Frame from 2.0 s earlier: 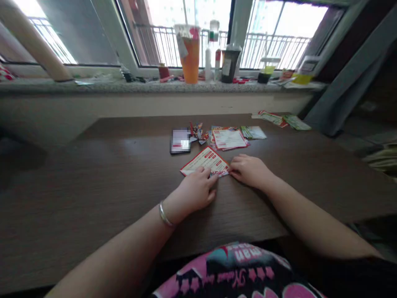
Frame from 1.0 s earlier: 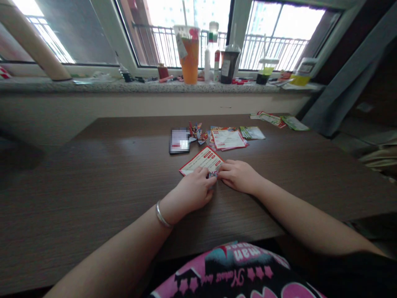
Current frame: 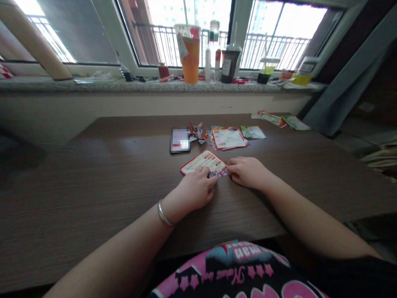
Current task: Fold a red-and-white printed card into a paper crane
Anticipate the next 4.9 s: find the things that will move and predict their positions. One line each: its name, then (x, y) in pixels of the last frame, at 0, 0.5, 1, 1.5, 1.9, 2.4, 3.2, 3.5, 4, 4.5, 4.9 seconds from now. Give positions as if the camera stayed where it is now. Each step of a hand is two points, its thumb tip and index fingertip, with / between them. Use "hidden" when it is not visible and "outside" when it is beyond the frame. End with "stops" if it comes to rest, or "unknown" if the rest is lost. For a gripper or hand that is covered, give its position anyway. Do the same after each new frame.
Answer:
left hand: (214, 189)/(215, 182) (214, 189)/(215, 183) (214, 189)/(216, 183) (214, 189)/(216, 182) (214, 189)/(217, 181) (217, 183)/(220, 174) (213, 182)/(215, 177) (211, 181)/(212, 178) (207, 181)/(208, 181) (202, 181)/(204, 185) (200, 182)/(202, 187)
right hand: (232, 175)/(231, 175) (236, 172)/(235, 175) (239, 171)/(239, 175) (236, 168)/(234, 169) (224, 177)/(221, 177) (223, 175)/(220, 174) stops

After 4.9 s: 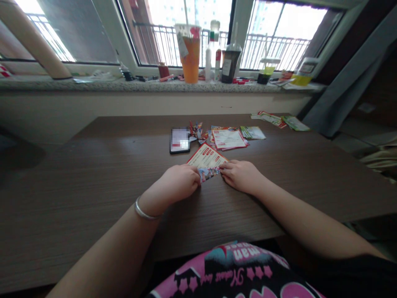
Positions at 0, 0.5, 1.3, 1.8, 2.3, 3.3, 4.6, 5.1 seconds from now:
red-and-white printed card: (206, 161) (206, 162) (205, 162) (204, 161) (206, 162) (206, 162) (208, 169) (208, 169)
left hand: (197, 183)/(200, 187) (197, 182)/(199, 188) (204, 179)/(208, 178) (207, 180)/(210, 180) (202, 183)/(204, 187) (203, 182)/(210, 172) (204, 181)/(207, 174) (204, 180)/(205, 176)
right hand: (223, 175)/(220, 173) (223, 175)/(221, 173) (222, 175)/(221, 174) (220, 178)/(214, 176) (228, 172)/(224, 173) (234, 164)/(235, 166) (220, 176)/(216, 165) (218, 177)/(221, 167)

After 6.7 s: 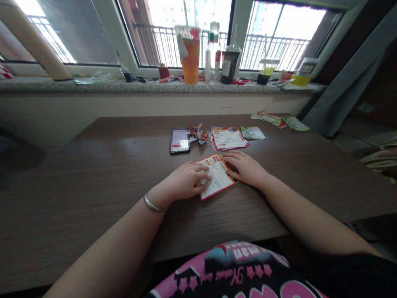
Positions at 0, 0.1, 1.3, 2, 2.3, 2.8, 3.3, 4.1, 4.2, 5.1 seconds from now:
red-and-white printed card: (214, 175) (214, 175) (214, 170) (215, 168) (216, 167) (213, 168) (207, 165) stops
left hand: (206, 187)/(212, 181) (206, 187)/(213, 180) (197, 175)/(200, 172) (201, 177)/(201, 172) (202, 177)/(203, 173) (211, 186)/(209, 187) (206, 183)/(214, 177) (207, 180)/(205, 180) (208, 182)/(206, 180) (203, 184)/(201, 182)
right hand: (227, 172)/(221, 160) (226, 172)/(221, 159) (229, 169)/(224, 169) (224, 188)/(218, 174) (228, 187)/(217, 174) (228, 171)/(222, 167) (222, 176)/(218, 171) (222, 177)/(220, 178) (222, 176)/(220, 177) (226, 177)/(228, 179)

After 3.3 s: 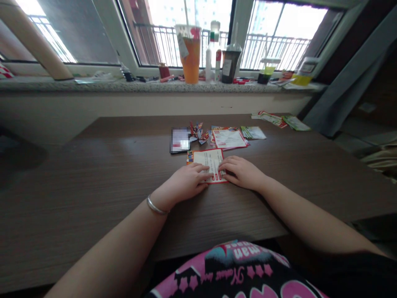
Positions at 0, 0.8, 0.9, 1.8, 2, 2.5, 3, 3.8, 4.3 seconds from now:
left hand: (207, 184)/(214, 177) (208, 181)/(206, 181) (209, 183)/(206, 181) (204, 184)/(201, 183) (202, 186)/(201, 184) (199, 183)/(198, 187) (205, 172)/(198, 177) (205, 171)/(200, 172) (205, 173)/(203, 173)
right hand: (223, 177)/(219, 172) (222, 178)/(220, 179) (223, 177)/(221, 178) (226, 178)/(228, 180) (227, 179)/(229, 180) (227, 178)/(230, 180) (227, 177)/(230, 179) (220, 177)/(218, 175) (221, 174)/(216, 173)

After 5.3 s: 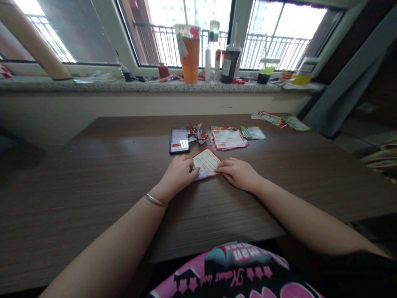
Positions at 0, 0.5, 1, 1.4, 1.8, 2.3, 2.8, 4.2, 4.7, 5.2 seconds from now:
left hand: (199, 169)/(193, 172) (197, 169)/(194, 172) (195, 167)/(194, 169) (196, 167)/(194, 169) (196, 168)/(198, 170) (200, 177)/(205, 176) (199, 179)/(203, 178) (201, 178)/(205, 173) (206, 184)/(206, 175) (209, 186)/(211, 173)

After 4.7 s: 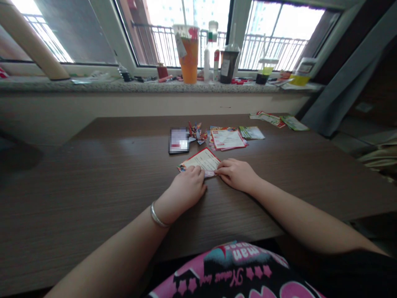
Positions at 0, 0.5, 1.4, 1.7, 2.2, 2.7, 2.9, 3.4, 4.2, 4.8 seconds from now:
left hand: (206, 185)/(205, 176) (209, 186)/(210, 174) (211, 191)/(212, 174) (211, 190)/(213, 174) (210, 191)/(211, 175) (210, 191)/(211, 174) (210, 191)/(211, 174) (209, 191)/(211, 176) (216, 185)/(219, 174) (209, 184)/(214, 177)
right hand: (219, 175)/(216, 175) (222, 174)/(218, 175) (221, 176)/(218, 177) (221, 178)/(217, 178) (226, 175)/(226, 176) (232, 174)/(231, 176) (232, 174)/(231, 176) (227, 172)/(223, 173) (221, 175)/(215, 170) (223, 174)/(218, 171)

